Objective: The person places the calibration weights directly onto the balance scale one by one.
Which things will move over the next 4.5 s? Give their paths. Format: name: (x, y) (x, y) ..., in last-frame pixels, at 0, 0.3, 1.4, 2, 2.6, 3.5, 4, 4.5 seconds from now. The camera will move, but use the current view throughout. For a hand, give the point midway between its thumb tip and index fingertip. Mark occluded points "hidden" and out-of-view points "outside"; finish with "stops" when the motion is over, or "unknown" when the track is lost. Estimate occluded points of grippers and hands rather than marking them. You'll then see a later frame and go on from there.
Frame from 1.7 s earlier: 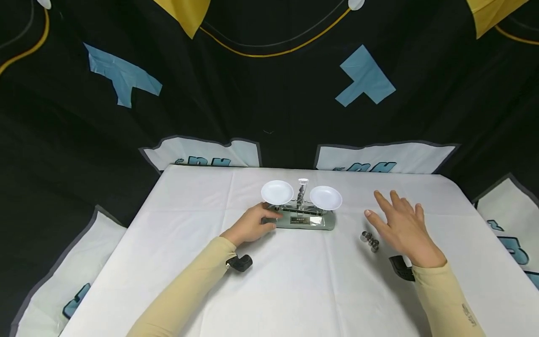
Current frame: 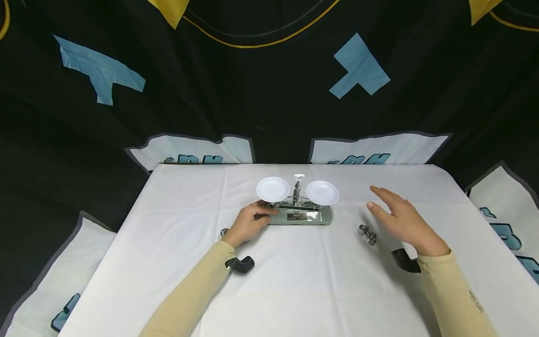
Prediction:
large silver calibration weight: (363, 229) (363, 229) (363, 229) (361, 228) (360, 227) (369, 216) (367, 196) (344, 181)
right hand: (362, 195) (370, 204) (354, 226) (353, 227) (352, 226) (361, 216) (359, 198) (336, 183)

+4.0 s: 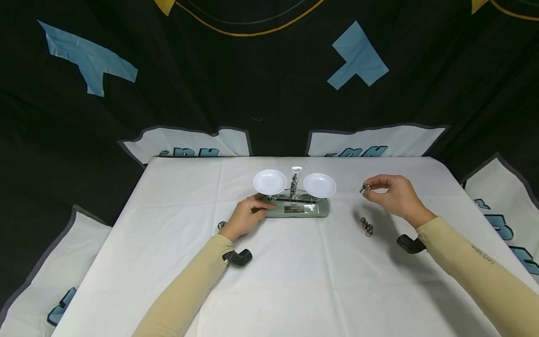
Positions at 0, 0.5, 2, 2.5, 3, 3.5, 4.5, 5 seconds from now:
large silver calibration weight: (365, 189) (341, 174) (311, 183) stops
right hand: (356, 191) (333, 176) (304, 185) (304, 185) (304, 184) (304, 184) (337, 175) (359, 183)

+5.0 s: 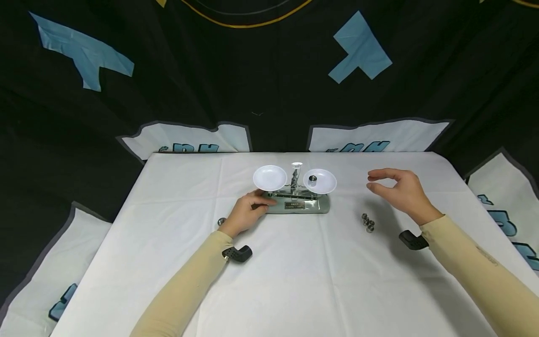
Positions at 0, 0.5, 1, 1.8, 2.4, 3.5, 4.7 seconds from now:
right hand: (361, 179) (366, 194) (367, 209) (364, 219) (362, 221) stops

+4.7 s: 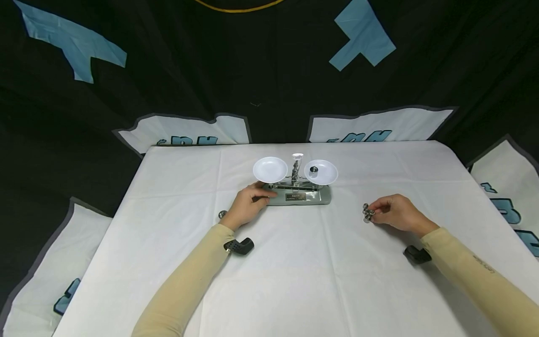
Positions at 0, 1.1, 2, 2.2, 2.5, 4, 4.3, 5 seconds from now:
medium silver calibration weight: (371, 213) (381, 190) (364, 176) (358, 172) (348, 166) (319, 166) stops
right hand: (362, 216) (369, 191) (353, 177) (348, 173) (337, 166) (311, 167) stops

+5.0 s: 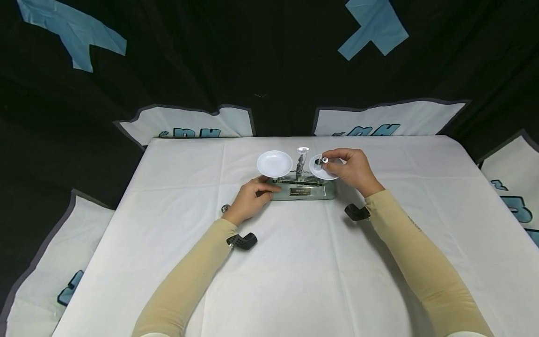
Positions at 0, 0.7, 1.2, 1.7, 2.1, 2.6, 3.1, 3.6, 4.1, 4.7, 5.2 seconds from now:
right hand: (317, 162) (318, 162) (330, 153) (374, 155) (396, 165) (393, 174) (379, 188) (368, 195) (365, 199) (363, 201) (362, 202)

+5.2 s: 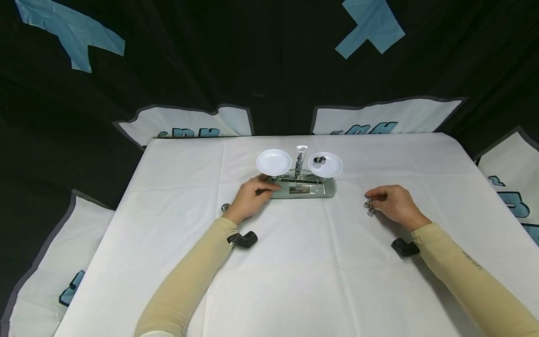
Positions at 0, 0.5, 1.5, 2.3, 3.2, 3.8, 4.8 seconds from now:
small silver calibration weight: (370, 199) (370, 199) (370, 188) (362, 168) (334, 159) (326, 161) (322, 162)
right hand: (361, 200) (361, 200) (362, 187) (353, 169) (327, 160) (320, 164) (318, 165)

